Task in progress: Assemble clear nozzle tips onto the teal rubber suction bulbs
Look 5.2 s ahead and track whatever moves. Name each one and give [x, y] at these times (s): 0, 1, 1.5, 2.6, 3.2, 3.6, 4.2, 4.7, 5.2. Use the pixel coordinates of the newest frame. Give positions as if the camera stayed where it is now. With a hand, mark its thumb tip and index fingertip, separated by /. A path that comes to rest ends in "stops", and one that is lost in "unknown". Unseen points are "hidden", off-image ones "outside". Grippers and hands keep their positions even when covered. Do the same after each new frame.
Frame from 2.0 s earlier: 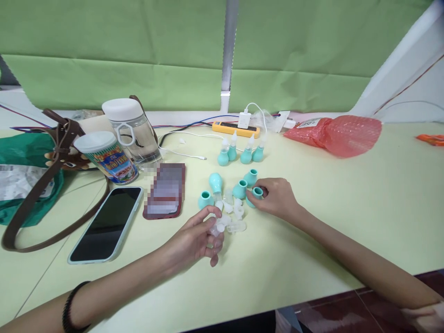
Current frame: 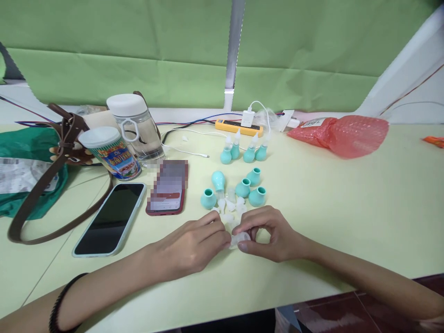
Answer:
teal rubber bulb: [219, 180] [219, 180] [218, 181] [254, 253] [265, 219] [254, 234] [247, 252] [245, 269] [248, 277]
clear plastic connector tube: [240, 238] [246, 197] hidden hidden hidden hidden hidden hidden hidden
clear plastic connector tube: [221, 194] [221, 194] [219, 193] [230, 248] [250, 217] [235, 229] [223, 250] [221, 272] [224, 267]
translucent white nozzle tip: [222, 203] [222, 203] [221, 203] [215, 250] [214, 228] hidden hidden hidden hidden
left hand: [224, 243]/[228, 247] [216, 230]/[219, 231] [214, 227]/[217, 228] [233, 261]/[220, 262] [221, 230]/[222, 213] [216, 223]/[221, 214] [237, 264]/[222, 256] [234, 274]/[224, 275] [235, 254]/[216, 281]
right hand: [240, 246]/[234, 241] [250, 200]/[242, 193] [229, 176]/[213, 177] [248, 259]/[243, 251] [247, 232]/[252, 225] [239, 245]/[237, 237] [232, 264]/[234, 251] [232, 282]/[231, 270] [239, 300]/[237, 284]

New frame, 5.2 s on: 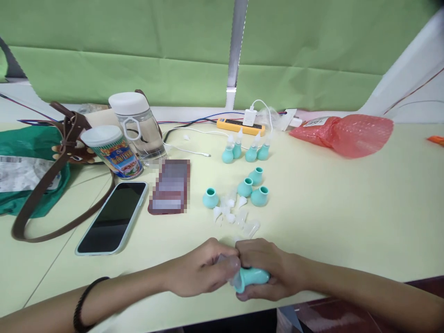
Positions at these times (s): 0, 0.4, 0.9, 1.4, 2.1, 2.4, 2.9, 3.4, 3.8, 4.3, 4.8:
teal rubber bulb: [253, 277] [304, 171] [279, 181] stops
clear plastic connector tube: [229, 268] [232, 247] [228, 229] [240, 237] [244, 236] [243, 239] [243, 245] [241, 241] [244, 238] [255, 216] hidden
left hand: [239, 254]/[220, 282] [241, 260]/[234, 250] [231, 238]/[231, 226] [237, 247]/[242, 238] [231, 243]/[236, 242] [231, 242]/[237, 245] [226, 249]/[226, 255] [230, 243]/[238, 240] [228, 247]/[237, 245] [225, 236]/[234, 235] [240, 262]/[253, 253]
right hand: [243, 300]/[241, 285] [295, 169]/[292, 165] [281, 179]/[287, 161] [241, 249]/[237, 237] [243, 246]/[239, 238] [243, 250]/[239, 242] [243, 257]/[239, 250] [242, 249]/[237, 249] [244, 246]/[240, 248] [252, 222]/[249, 214] [255, 205]/[244, 205]

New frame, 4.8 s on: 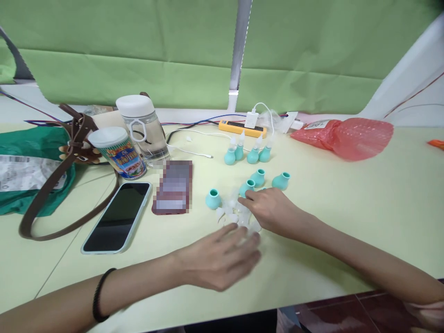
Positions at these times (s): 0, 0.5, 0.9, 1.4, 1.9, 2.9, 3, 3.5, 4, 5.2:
teal rubber bulb: [213, 199] [213, 199] [208, 192] [204, 177] [204, 168] stops
teal rubber bulb: [247, 188] [247, 188] [247, 180] [236, 171] [234, 167] stops
teal rubber bulb: [265, 154] [265, 154] [265, 154] [265, 155] [279, 141] [267, 228] [266, 235] [256, 237] [256, 240] [291, 201]
clear plastic connector tube: [268, 143] [268, 143] [268, 143] [271, 144] [299, 132] [248, 224] [248, 232] [237, 233] [238, 235] [227, 213]
translucent white nozzle tip: hidden hidden hidden [274, 137] [314, 122] [235, 209] [233, 220] [226, 227] [219, 196] hidden
left hand: [243, 261]/[256, 252] [254, 221]/[261, 217] [258, 209]/[262, 205] [248, 215]/[254, 206] [247, 200]/[246, 201] [226, 200]/[232, 199] [223, 213]/[229, 211] [233, 211]/[218, 239] [227, 205]/[226, 194] [236, 215]/[230, 211]
right hand: [258, 205]/[246, 206] [270, 181]/[266, 177] [275, 151]/[280, 147] [268, 147]/[271, 149] [295, 132]/[294, 136] [247, 229]/[253, 227] [245, 239]/[250, 235] [241, 248]/[244, 247] [238, 245]/[242, 243] [279, 199]/[281, 197]

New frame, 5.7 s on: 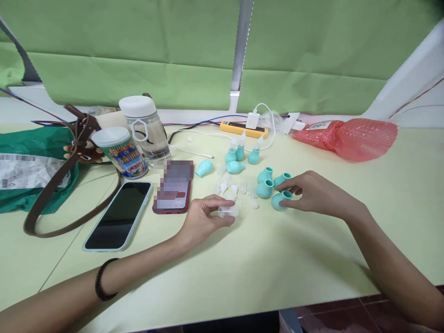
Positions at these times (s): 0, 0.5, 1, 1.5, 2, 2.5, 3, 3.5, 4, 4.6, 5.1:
teal rubber bulb: [253, 157] [253, 157] [253, 157] [253, 157] [253, 157] [253, 157] [253, 157] [253, 157] [265, 132] [253, 249] [257, 241]
clear plastic connector tube: [228, 212] [234, 230] [243, 221] [246, 221] [244, 221] [253, 221] [242, 192] hidden hidden hidden hidden
clear plastic connector tube: [257, 146] [257, 146] [257, 146] [257, 146] [257, 146] [257, 146] [257, 146] [257, 146] [278, 117] [241, 246] [253, 221]
translucent white nozzle tip: [260, 141] [260, 141] [260, 141] [260, 141] [260, 141] [260, 141] [260, 141] [260, 141] [288, 105] [227, 239] [219, 195]
left hand: [237, 220]/[236, 206] [248, 239]/[239, 224] [246, 231]/[241, 229] [235, 226]/[242, 223] [237, 228]/[239, 231] [240, 214]/[237, 223] [221, 200]/[225, 201] [229, 224]/[233, 216] [229, 226]/[230, 220] [244, 237]/[229, 256] [217, 205]/[224, 191]
right hand: [283, 201]/[278, 195] [240, 249]/[234, 226] [246, 236]/[243, 218] [249, 238]/[247, 220] [245, 235]/[243, 221] [255, 225]/[251, 217] [253, 197]/[248, 195] [261, 147]/[268, 122] [271, 122]/[269, 123] [241, 251]/[243, 254] [247, 247]/[248, 233]

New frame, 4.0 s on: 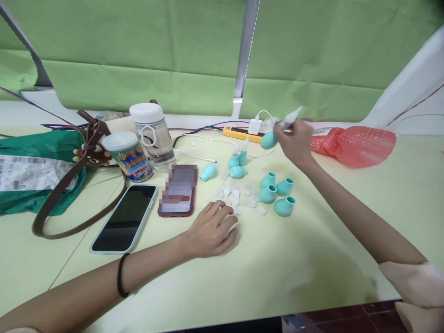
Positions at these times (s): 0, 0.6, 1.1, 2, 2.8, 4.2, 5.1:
teal rubber bulb: [269, 140] [258, 253] [263, 245] [267, 260] [271, 261] [271, 253] [260, 269]
clear plastic connector tube: [282, 126] [247, 250] [259, 225] [254, 228] [253, 234] [253, 227] [245, 256]
translucent white nozzle tip: [292, 116] [234, 242] [226, 199] hidden hidden hidden hidden
left hand: [234, 230]/[236, 225] [251, 241]/[236, 260] [223, 209]/[229, 196] [252, 236]/[253, 233] [236, 243]/[240, 243] [233, 202]/[233, 206] [261, 258]/[241, 276]
right hand: [275, 130]/[273, 130] [247, 255]/[248, 258] [253, 251]/[253, 237] [257, 258]/[249, 246] [261, 259]/[253, 252] [261, 258]/[254, 243] [249, 278]/[266, 278]

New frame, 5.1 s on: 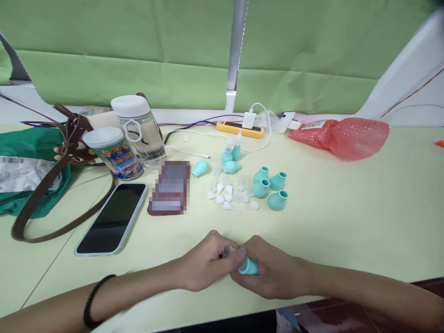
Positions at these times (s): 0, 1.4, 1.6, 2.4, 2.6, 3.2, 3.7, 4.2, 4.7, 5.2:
teal rubber bulb: [249, 266] [251, 163] stops
teal rubber bulb: [237, 153] [235, 154] [248, 130] [255, 250] [262, 244] [252, 236] [264, 236] [263, 238] stops
clear plastic connector tube: [232, 254] [226, 216] [222, 216] [221, 213] hidden hidden hidden hidden hidden hidden
clear plastic connector tube: [239, 142] [237, 142] [260, 117] [242, 248] [245, 238] [242, 212] stops
translucent white nozzle tip: [240, 136] [238, 136] [267, 108] [237, 180] [224, 209] hidden hidden hidden hidden hidden
left hand: [249, 256]/[229, 275] [218, 224]/[233, 206] [223, 224]/[228, 206] [245, 238]/[224, 252] [230, 192]/[221, 222] [246, 216]/[248, 203] [237, 211]/[242, 211] [235, 211]/[238, 214] [240, 227]/[232, 226] [238, 221]/[231, 223]
right hand: [238, 276]/[255, 275] [234, 147]/[236, 144] [256, 115]/[254, 118] [243, 260]/[245, 261] [249, 253]/[239, 247] [248, 215]/[236, 212] [254, 212]/[243, 219] [252, 216]/[242, 221] [250, 215]/[239, 218] [248, 215]/[243, 222]

